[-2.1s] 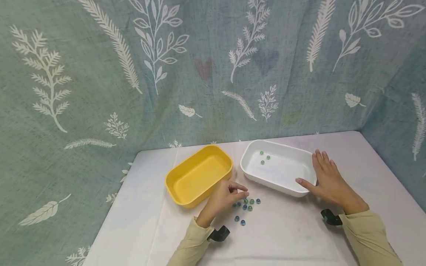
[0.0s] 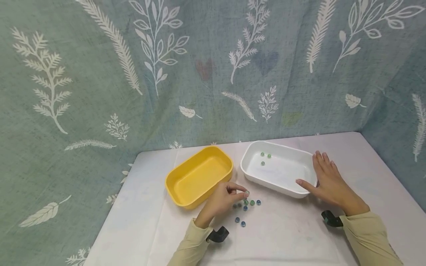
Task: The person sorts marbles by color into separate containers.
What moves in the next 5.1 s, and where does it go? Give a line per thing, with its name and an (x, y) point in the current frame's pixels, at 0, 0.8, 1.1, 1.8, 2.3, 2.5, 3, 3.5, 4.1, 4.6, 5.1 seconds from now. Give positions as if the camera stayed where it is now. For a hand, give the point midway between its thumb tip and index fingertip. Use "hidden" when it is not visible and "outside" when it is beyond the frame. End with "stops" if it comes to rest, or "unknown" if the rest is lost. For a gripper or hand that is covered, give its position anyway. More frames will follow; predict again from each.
green glass marble: (248, 193) (261, 161) (266, 158) (274, 160) (286, 168) stops
left hand: (240, 193) (253, 160) (258, 157) (263, 158) (263, 156) (259, 153) (246, 160) (236, 176) (241, 193) (245, 200) (245, 202)

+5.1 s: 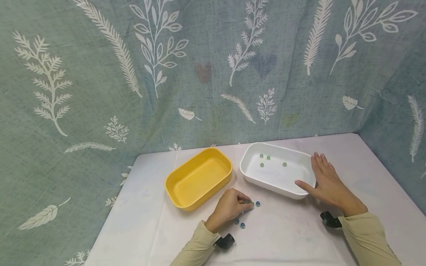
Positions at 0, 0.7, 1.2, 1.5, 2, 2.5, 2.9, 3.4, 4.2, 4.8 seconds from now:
green glass marble: (252, 204) (251, 199) (250, 189) (250, 181) (257, 167) (264, 157) (268, 155) (271, 156) (271, 159) (272, 159)
left hand: (244, 204) (243, 199) (242, 188) (243, 181) (249, 168) (257, 158) (260, 155) (262, 155) (261, 157) (258, 156)

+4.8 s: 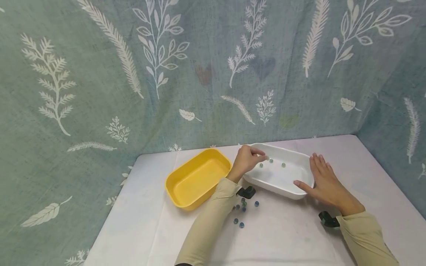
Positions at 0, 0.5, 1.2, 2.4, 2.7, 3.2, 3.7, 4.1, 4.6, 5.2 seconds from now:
green glass marble: (244, 204) (244, 204) (244, 204) (245, 204) (246, 204) (247, 201) (250, 187) (252, 178) (254, 168) (261, 159)
left hand: (257, 156) (246, 168) (238, 191) (238, 203) (238, 203) (240, 202) (242, 188) (243, 179) (246, 169) (252, 160)

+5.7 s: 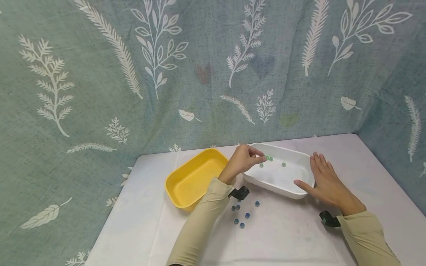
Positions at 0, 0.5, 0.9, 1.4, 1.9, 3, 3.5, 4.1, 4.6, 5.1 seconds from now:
left hand: (257, 158) (258, 159) (260, 162) (260, 161) (256, 159) (216, 162) (181, 167) (170, 177) (173, 181) (172, 184)

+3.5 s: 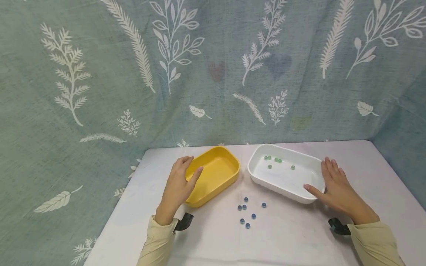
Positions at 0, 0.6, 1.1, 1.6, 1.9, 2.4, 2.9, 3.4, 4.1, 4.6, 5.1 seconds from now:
blue glass marble: (264, 205) (264, 205) (264, 205) (264, 205) (264, 205) (264, 205) (264, 205) (264, 205) (252, 200) (246, 199) (237, 202)
left hand: (191, 163) (179, 172) (182, 177) (180, 179) unknown
right hand: (305, 173) (305, 165) (285, 175) (275, 188) (270, 194) (261, 202) (257, 204) (255, 206) (246, 202) (239, 201) (238, 204)

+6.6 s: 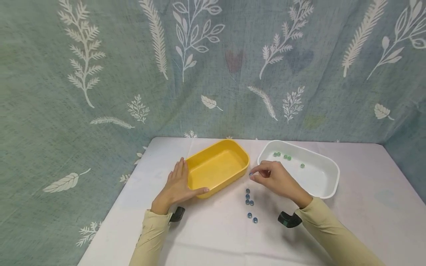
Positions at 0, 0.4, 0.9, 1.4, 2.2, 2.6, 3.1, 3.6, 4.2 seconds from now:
blue glass marble: (252, 176) (243, 167) (230, 161) (221, 159) (216, 165) (216, 178) (216, 178) (216, 178) hidden
right hand: (242, 177) (234, 168) (221, 161) (213, 159) (210, 165) (211, 160) (224, 168) (242, 195) (246, 216)

